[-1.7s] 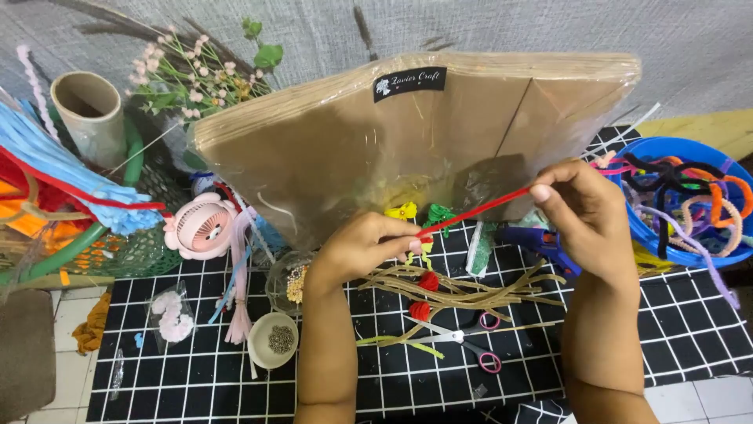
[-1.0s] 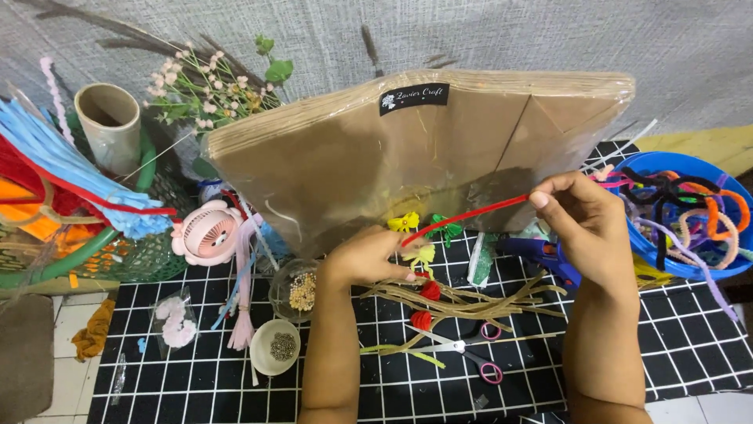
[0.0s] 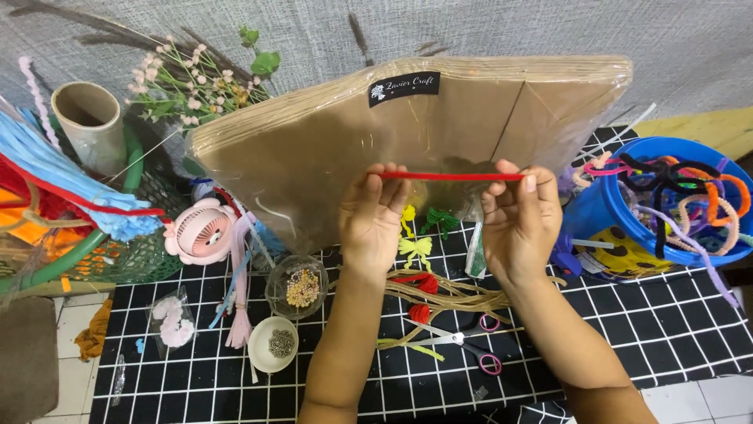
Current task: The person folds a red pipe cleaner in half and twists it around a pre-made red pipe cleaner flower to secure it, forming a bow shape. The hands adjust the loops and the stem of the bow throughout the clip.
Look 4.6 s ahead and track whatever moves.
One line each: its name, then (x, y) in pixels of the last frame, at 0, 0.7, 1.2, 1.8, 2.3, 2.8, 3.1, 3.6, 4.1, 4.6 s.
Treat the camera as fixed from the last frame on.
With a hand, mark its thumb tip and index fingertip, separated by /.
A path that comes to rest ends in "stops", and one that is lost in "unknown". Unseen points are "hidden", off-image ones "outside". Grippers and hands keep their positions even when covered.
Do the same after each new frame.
red pipe cleaner: (453, 177) (443, 179) (441, 187) (448, 198) (441, 196) (458, 203) (454, 210) (454, 212) (449, 207) (425, 197)
left hand: (373, 184)/(376, 165) (364, 186)/(363, 171) (361, 193)/(361, 178) (363, 194)/(369, 183) (416, 201)/(404, 174) (440, 203)/(439, 187) (430, 205)/(433, 191) (435, 208)/(433, 198) (400, 201)/(414, 182) (377, 198)/(385, 176)
right hand: (534, 178)/(527, 176) (522, 180)/(519, 177) (494, 197)/(505, 183) (511, 193)/(504, 188) (506, 191)/(504, 185) (479, 199)/(489, 185) (475, 209)/(484, 193) (474, 212)/(488, 199) (497, 205)/(487, 193) (499, 205)/(503, 192)

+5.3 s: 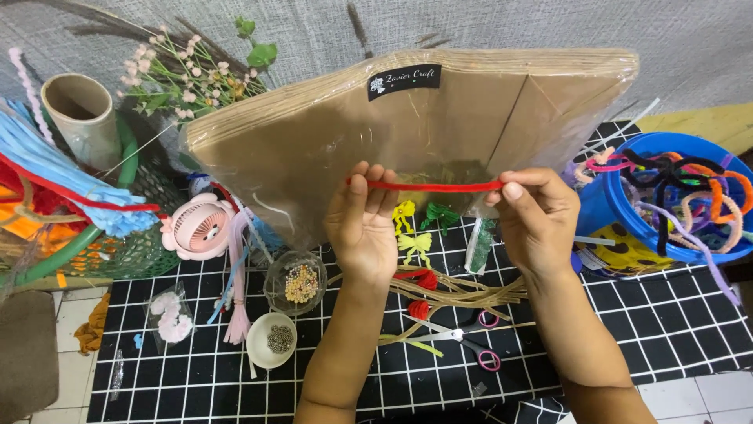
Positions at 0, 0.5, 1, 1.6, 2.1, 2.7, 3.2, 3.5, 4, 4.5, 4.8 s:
red pipe cleaner: (429, 187) (438, 211) (444, 243) (410, 278) (454, 237) (505, 223) (492, 258) (403, 300) (397, 313) (401, 315) (479, 237)
red coiled pipe cleaner loop: (426, 279) (426, 279) (426, 279) (425, 276) (431, 249) (449, 234) (426, 206) (422, 207) (408, 202) stops
red coiled pipe cleaner loop: (418, 310) (418, 310) (418, 310) (418, 310) (418, 310) (418, 310) (418, 310) (418, 310) (419, 309) (420, 308) (440, 263)
left hand: (355, 187)/(360, 167) (410, 197)/(417, 187) (370, 187)/(381, 171) (348, 179)/(362, 164) (402, 200)/(414, 192) (438, 241)/(445, 220) (417, 221)/(415, 204) (409, 213)/(414, 202) (402, 200)/(408, 183) (409, 212)/(404, 177) (412, 210)/(406, 186)
right hand: (509, 187)/(507, 174) (468, 218)/(460, 193) (443, 253)/(435, 254) (430, 284)/(427, 275) (435, 254)/(434, 246) (456, 229)/(442, 224) (448, 272)/(447, 258) (416, 312)/(404, 296) (418, 317)/(421, 303) (426, 315)/(415, 308) (445, 274)/(435, 262)

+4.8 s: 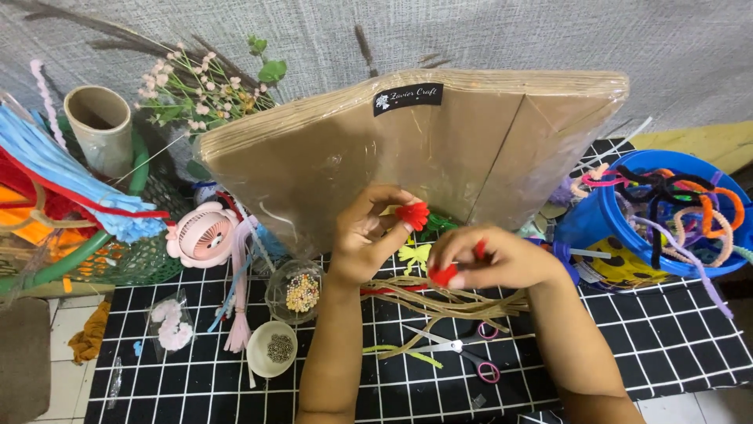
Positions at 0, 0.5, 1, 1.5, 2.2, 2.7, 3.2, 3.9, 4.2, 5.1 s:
red pipe cleaner: (480, 250) (513, 217) (511, 224) (510, 228) (508, 226) (509, 230) (508, 245) (520, 226) (514, 232) (509, 238)
red coiled pipe cleaner loop: (413, 216) (428, 224) (432, 229) (429, 223) (430, 219) (435, 222) (439, 223) (448, 229) (444, 233) (434, 230)
red coiled pipe cleaner loop: (442, 274) (462, 212) (460, 219) (463, 218) (461, 221) (466, 224) (470, 234) (483, 222) (475, 228) (466, 226)
left hand: (415, 222)/(410, 199) (423, 223)/(431, 204) (435, 228)/(435, 214) (426, 225)/(437, 211) (426, 220)/(431, 197) (432, 220)/(440, 207) (438, 227)/(443, 214) (442, 239)/(446, 217) (443, 240)/(448, 224) (436, 239)/(439, 220)
right hand: (447, 285)/(437, 273) (472, 224)/(475, 191) (458, 233)/(471, 199) (464, 230)/(476, 198) (462, 230)/(456, 207) (455, 244)/(460, 215) (447, 240)/(455, 222) (466, 231)/(473, 206) (460, 238)/(463, 214) (471, 231)/(452, 199)

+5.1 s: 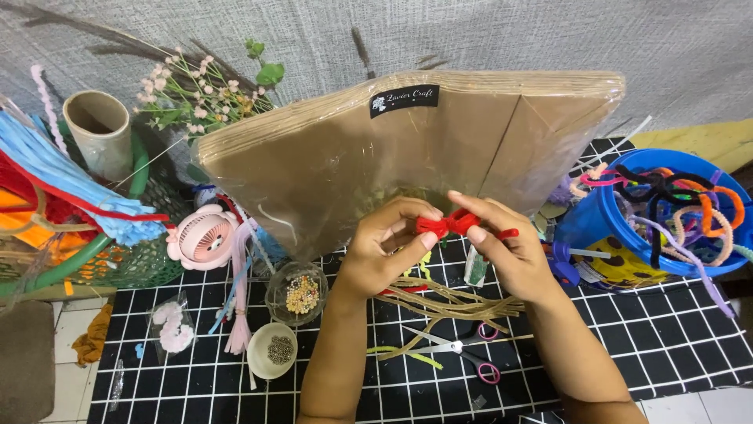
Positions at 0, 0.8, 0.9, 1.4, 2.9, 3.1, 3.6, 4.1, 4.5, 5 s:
red pipe cleaner: (506, 234) (513, 240) (517, 241) (520, 243) (506, 223) (507, 223) (509, 221) (506, 227) stops
left hand: (433, 236)/(436, 218) (430, 237)/(433, 216) (431, 240)/(435, 215) (429, 239)/(432, 217) (428, 230)/(442, 222) (440, 242)/(443, 213) (438, 230)/(423, 178) (444, 228)/(435, 189) stops
right hand: (468, 228)/(449, 196) (461, 239)/(463, 219) (461, 237)/(474, 201) (461, 235)/(480, 212) (467, 216)/(457, 207) (466, 218)/(456, 209) (468, 216)/(457, 207) (468, 218)/(459, 209) (464, 224)/(458, 206) (462, 229)/(457, 212)

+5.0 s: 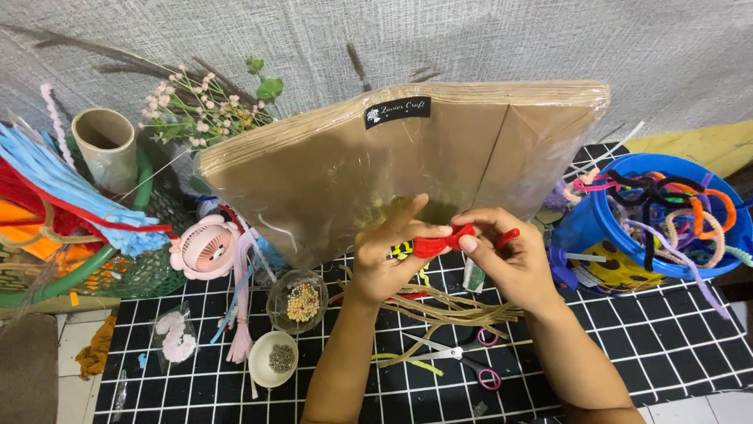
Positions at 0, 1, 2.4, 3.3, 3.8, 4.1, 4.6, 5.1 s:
red pipe cleaner: (505, 239) (496, 217) (496, 243) (454, 255) (444, 252) (480, 257) (446, 304) (471, 287)
red coiled pipe cleaner loop: (428, 246) (417, 239) (418, 247) (394, 236) (394, 230) (396, 229) (394, 230) (419, 249)
red coiled pipe cleaner loop: (461, 236) (450, 227) (453, 236) (425, 215) (426, 211) (429, 209) (426, 209) (454, 225)
left hand: (441, 242)/(430, 197) (435, 238)/(415, 192) (438, 245)/(426, 214) (422, 233)/(395, 209) (423, 229)/(398, 206) (423, 230)/(399, 207) (424, 228)/(399, 210) (445, 246)/(434, 230)
right hand: (460, 239)/(454, 222) (475, 227)/(465, 187) (457, 252)/(456, 227) (455, 267)/(459, 249) (451, 256)/(448, 236) (499, 250)/(495, 236) (456, 283)/(474, 236) (464, 252)/(470, 235)

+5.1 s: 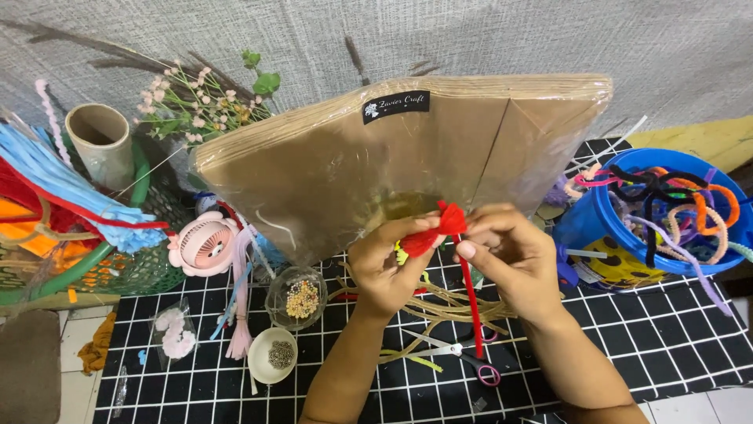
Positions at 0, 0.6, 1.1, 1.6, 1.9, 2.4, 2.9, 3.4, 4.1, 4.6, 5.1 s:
red pipe cleaner: (468, 283) (457, 285) (471, 282) (455, 266) (448, 257) (447, 226) (454, 220) (461, 237) (457, 227) (481, 223) (479, 224)
red coiled pipe cleaner loop: (416, 244) (432, 251) (431, 250) (429, 233) (428, 226) (430, 223) (419, 219) (437, 222) (443, 216) (441, 205) (445, 215)
red coiled pipe cleaner loop: (452, 220) (470, 241) (473, 254) (468, 236) (465, 225) (455, 220) hidden hidden (465, 229) (470, 213) (469, 212)
left hand: (442, 241)/(431, 225) (455, 252)/(451, 236) (458, 262)/(449, 236) (454, 239)/(441, 215) (444, 233)/(433, 207) (458, 248)/(450, 202) (437, 237)/(427, 199) (450, 238)/(445, 193) (426, 224)/(438, 193) (438, 227)/(437, 196) (459, 227)/(471, 213)
right hand: (461, 247)/(468, 230) (468, 260)/(464, 214) (470, 238)/(453, 199) (478, 232)/(482, 212) (453, 249)/(451, 246) (467, 232)/(453, 229) (489, 221)/(460, 224) (462, 222)/(448, 219) (477, 216)/(468, 210) (463, 228)/(478, 208) (462, 224)/(485, 217)

